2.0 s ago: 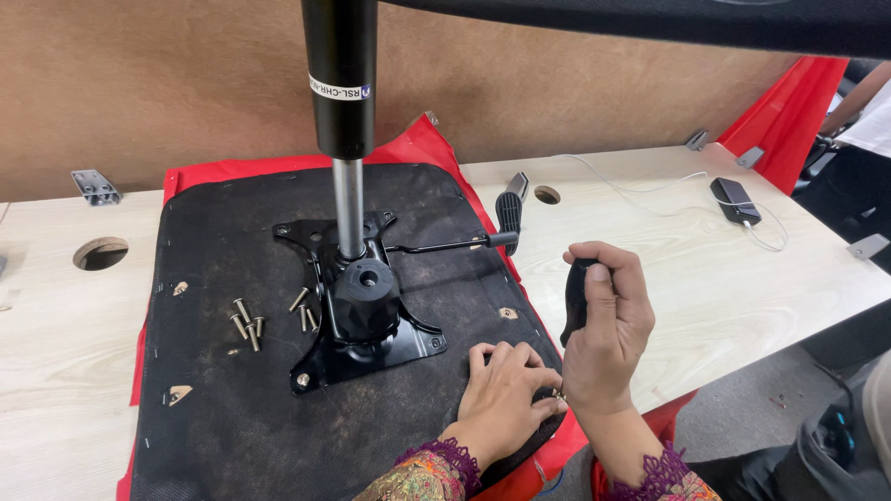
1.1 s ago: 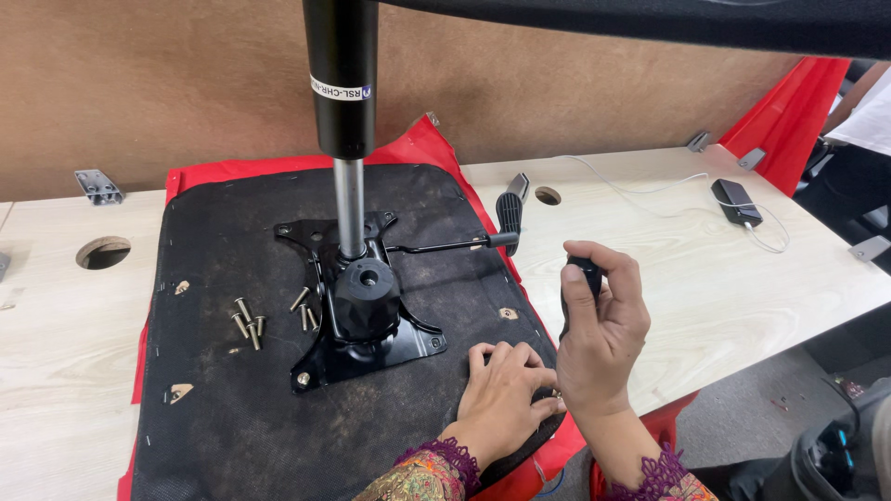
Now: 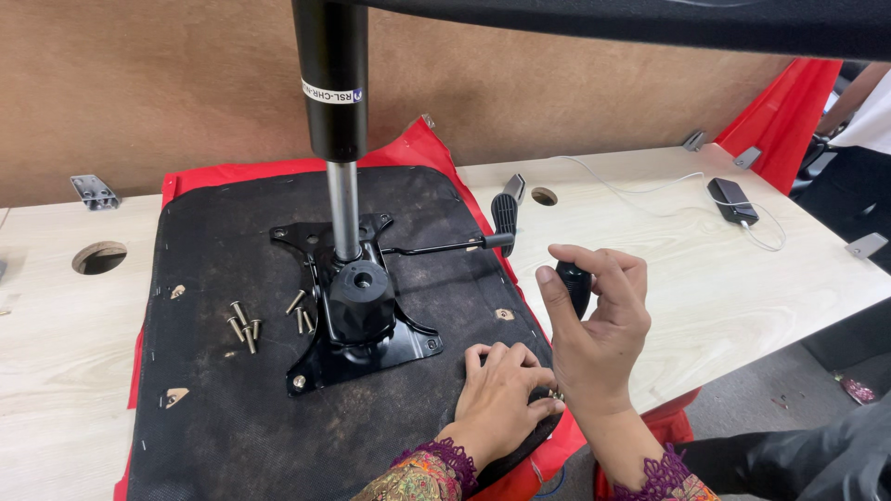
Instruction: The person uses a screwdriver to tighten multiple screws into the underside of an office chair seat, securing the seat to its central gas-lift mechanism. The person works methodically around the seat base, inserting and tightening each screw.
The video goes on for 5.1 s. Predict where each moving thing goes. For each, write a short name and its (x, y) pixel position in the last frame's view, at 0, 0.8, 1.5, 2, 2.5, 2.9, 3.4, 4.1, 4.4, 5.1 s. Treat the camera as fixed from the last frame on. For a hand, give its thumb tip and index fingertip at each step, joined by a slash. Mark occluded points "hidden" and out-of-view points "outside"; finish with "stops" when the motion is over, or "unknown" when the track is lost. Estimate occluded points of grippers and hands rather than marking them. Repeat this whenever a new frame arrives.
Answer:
black-handled screwdriver: (572, 292) (579, 292) (615, 254) (511, 268) (488, 285) (487, 291) (501, 285) stops
left hand: (561, 408)/(552, 394) (564, 414)/(554, 396) (564, 404)/(562, 400) (566, 409)/(555, 402) (565, 408)/(572, 400) (566, 408)/(556, 391) (573, 412)/(570, 396) (562, 362)/(554, 360) (334, 334)/(326, 342) (276, 334)/(255, 332)
right hand: (544, 272)/(557, 252) (594, 262)/(595, 230) (645, 219)/(670, 205) (530, 281)/(546, 265) (499, 327)/(514, 303) (498, 332)/(514, 307) (508, 320)/(520, 299) stops

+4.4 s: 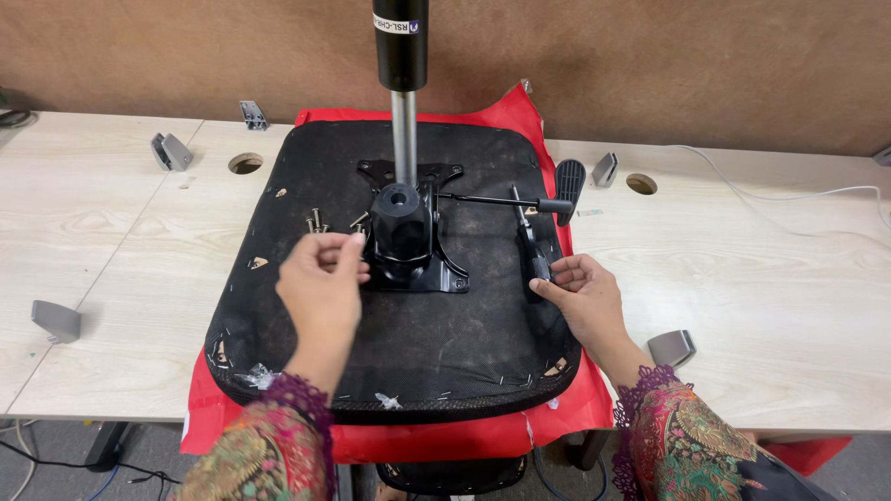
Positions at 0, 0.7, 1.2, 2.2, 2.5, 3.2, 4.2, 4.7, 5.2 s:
black-handled screwdriver: (532, 250) (533, 246) (530, 245) (419, 200) (362, 208) (357, 204) (326, 198) (341, 200) (339, 196)
left hand: (358, 234)/(353, 241) (333, 239)/(318, 233) (349, 278)/(331, 265) (347, 282)/(335, 277) stops
right hand: (533, 284)/(551, 271) (533, 280)/(554, 269) (518, 281)/(550, 251) (430, 185)/(436, 149) (356, 202)/(364, 164) (347, 199)/(353, 165) (309, 193)/(309, 159) (346, 185)/(338, 160) (341, 179)/(333, 146)

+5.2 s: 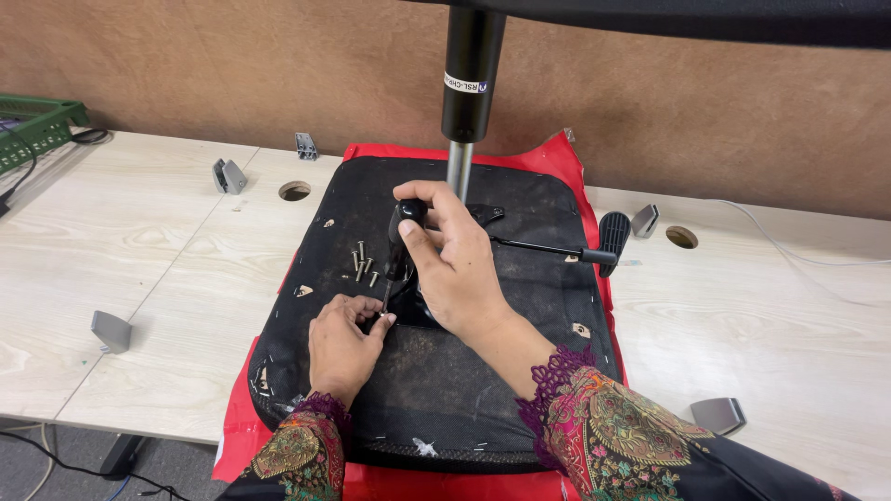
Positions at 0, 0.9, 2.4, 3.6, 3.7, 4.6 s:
right hand: (402, 226)/(397, 195) (380, 229)/(386, 203) (393, 221)/(380, 198) (393, 226)/(385, 204) (406, 221)/(389, 194) (397, 222)/(377, 201)

